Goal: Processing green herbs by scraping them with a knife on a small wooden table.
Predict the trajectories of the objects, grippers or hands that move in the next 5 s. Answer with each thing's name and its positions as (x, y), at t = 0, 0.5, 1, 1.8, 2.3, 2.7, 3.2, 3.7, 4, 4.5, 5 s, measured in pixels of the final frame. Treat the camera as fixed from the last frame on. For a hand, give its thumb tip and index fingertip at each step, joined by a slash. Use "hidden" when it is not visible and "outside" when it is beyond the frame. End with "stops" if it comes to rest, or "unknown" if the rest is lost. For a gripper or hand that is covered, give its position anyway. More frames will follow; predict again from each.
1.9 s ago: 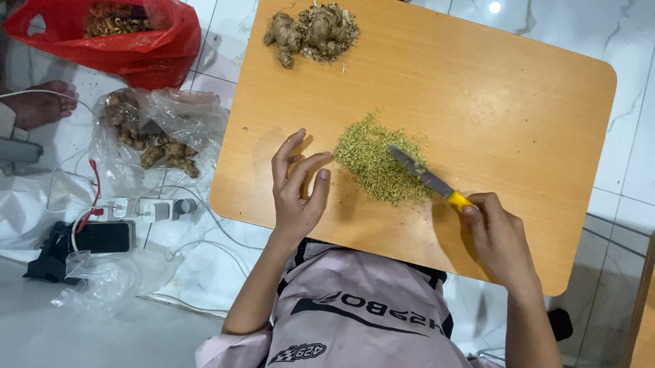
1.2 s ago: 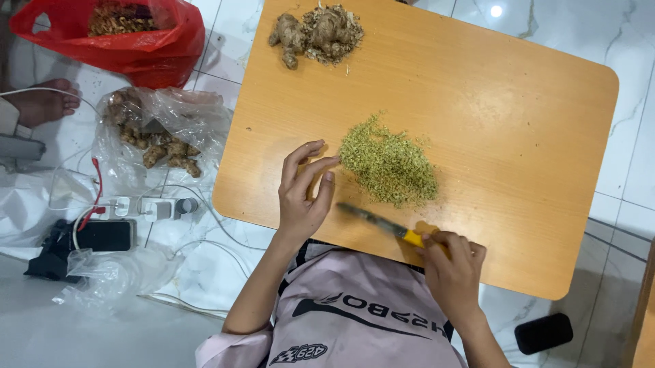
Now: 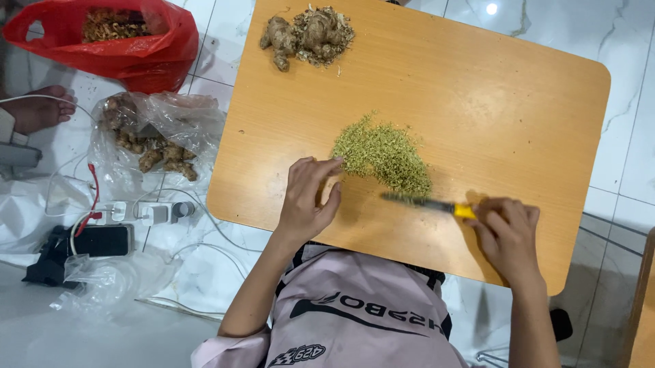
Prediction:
yellow-handled knife: (442, 206) (435, 194) (397, 250) (422, 211) (370, 219) (398, 188) (392, 200) (386, 180) (419, 178) (447, 204) (449, 138)
left hand: (339, 184)/(339, 160) (332, 179)/(340, 165) (333, 178)/(335, 164) (318, 177)/(319, 158) (294, 170)/(291, 160) (288, 165)/(290, 159) (295, 169)/(296, 162) (296, 167)/(300, 162) (277, 168)/(298, 160) stops
right hand: (467, 221)/(476, 219) (461, 215)/(461, 213) (428, 274)/(432, 258) (443, 241)/(442, 239) (396, 243)/(400, 237) (411, 206)/(416, 207) (409, 229)/(413, 230) (400, 205)/(408, 208) (437, 209)/(432, 214) (479, 218)/(480, 210) (485, 160)/(491, 157)

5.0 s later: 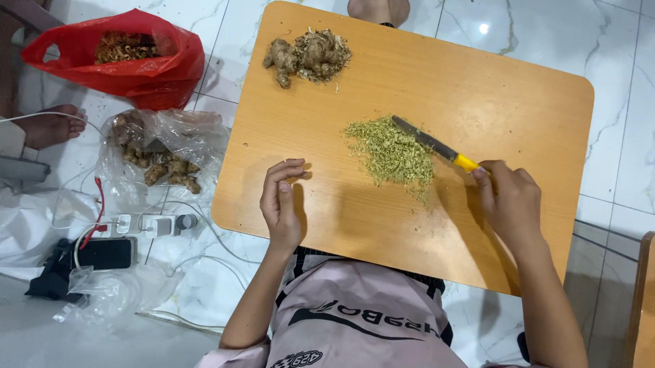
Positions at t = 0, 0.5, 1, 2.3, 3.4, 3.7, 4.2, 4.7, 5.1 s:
yellow-handled knife: (444, 150) (448, 168) (437, 146) (469, 213) (441, 196) (472, 180) (430, 184) (424, 190) (433, 186)
left hand: (285, 180)/(302, 169) (306, 180)/(308, 171) (322, 179)/(326, 175) (325, 185)/(328, 178) (323, 183)/(331, 180) (316, 184)/(329, 181) (321, 186)/(331, 171) (316, 183)/(331, 171) (322, 187)/(335, 176)
right hand: (479, 171)/(485, 168) (472, 194)/(472, 193) (455, 160)/(462, 164) (475, 244)/(481, 243) (447, 223)/(453, 223) (482, 207)/(484, 201) (446, 208)/(445, 190) (444, 215)/(442, 201) (449, 218)/(450, 198)

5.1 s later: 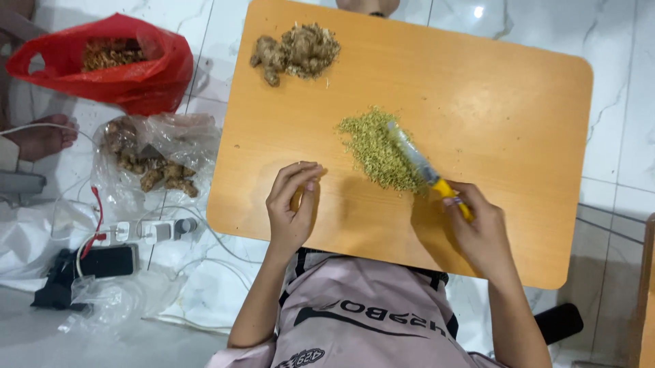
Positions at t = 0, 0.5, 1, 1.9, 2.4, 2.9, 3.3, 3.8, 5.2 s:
yellow-handled knife: (427, 172) (413, 175) (399, 190) (426, 163) (446, 149) (429, 152) (414, 164) (427, 159) (417, 183)
right hand: (445, 204)/(445, 183) (427, 199)/(433, 186) (415, 208)/(414, 194) (439, 191)/(447, 187) (460, 175)/(464, 174) (443, 170)/(443, 158) (435, 183)/(435, 169) (442, 186)/(439, 173) (423, 207)/(426, 194)

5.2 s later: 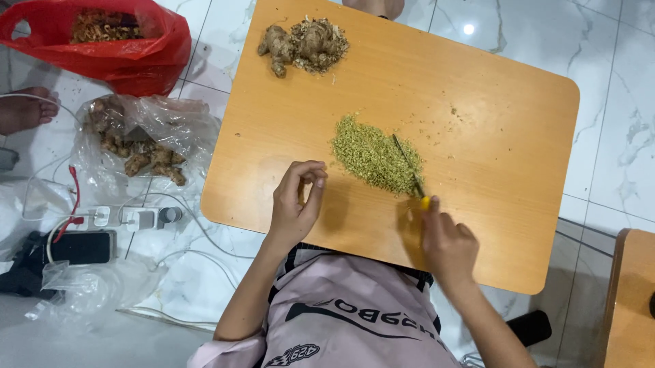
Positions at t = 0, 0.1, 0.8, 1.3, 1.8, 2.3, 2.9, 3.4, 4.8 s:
yellow-handled knife: (418, 186) (415, 182) (412, 188) (393, 187) (426, 179) (389, 189) (393, 187) (416, 185) (420, 180)
right hand: (422, 209)/(426, 196) (423, 208)/(428, 195) (421, 217)/(423, 203) (406, 215)/(413, 194) (441, 204)/(439, 194) (398, 221)/(412, 196) (410, 216)/(401, 200) (425, 209)/(430, 196) (437, 200)/(437, 193)

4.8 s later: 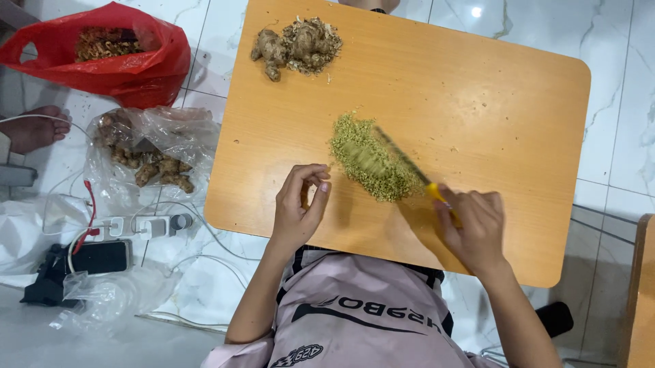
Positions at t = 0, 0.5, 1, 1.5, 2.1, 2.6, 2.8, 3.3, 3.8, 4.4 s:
yellow-handled knife: (421, 177) (500, 175) (400, 188) (388, 195) (390, 200) (373, 220) (362, 221) (394, 191) (401, 179) (397, 163)
left hand: (328, 184)/(325, 167) (322, 186)/(323, 169) (313, 180)/(315, 168) (311, 177)/(312, 164) (311, 157)/(329, 125) (289, 130)/(289, 98) (331, 169)/(335, 131) (365, 216)/(356, 167) (378, 225)/(354, 175) (385, 230)/(362, 178)
right hand: (440, 196)/(439, 189) (505, 204)/(511, 198) (411, 215)/(414, 202) (404, 218)/(399, 209) (410, 221)/(405, 217) (396, 240)/(394, 241) (382, 237)/(379, 224) (429, 201)/(418, 192) (432, 179)/(423, 179) (421, 156)/(419, 158)

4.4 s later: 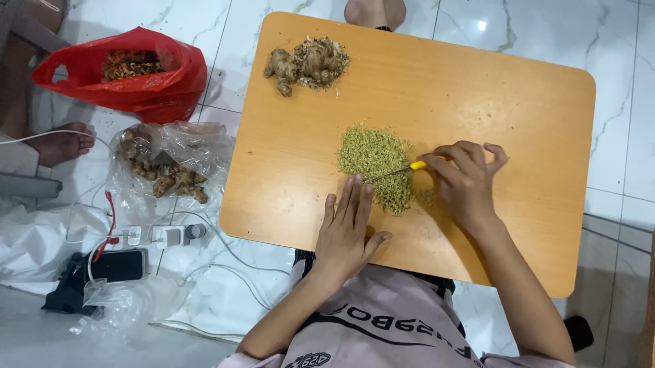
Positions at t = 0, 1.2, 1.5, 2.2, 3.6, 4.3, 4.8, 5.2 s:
yellow-handled knife: (403, 169) (392, 143) (389, 142) (380, 140) (386, 132) (391, 138) (391, 127) (388, 128)
left hand: (393, 234)/(369, 184) (399, 237)/(374, 184) (399, 236)/(373, 184) (399, 236)/(372, 183) (366, 205)/(350, 145) stops
right hand: (427, 162)/(425, 163) (403, 129)/(399, 130) (403, 125)/(400, 127) (389, 122)/(385, 123) (406, 128)/(404, 125) (424, 132)/(412, 131) (415, 117)/(408, 118) (416, 116)/(410, 120)

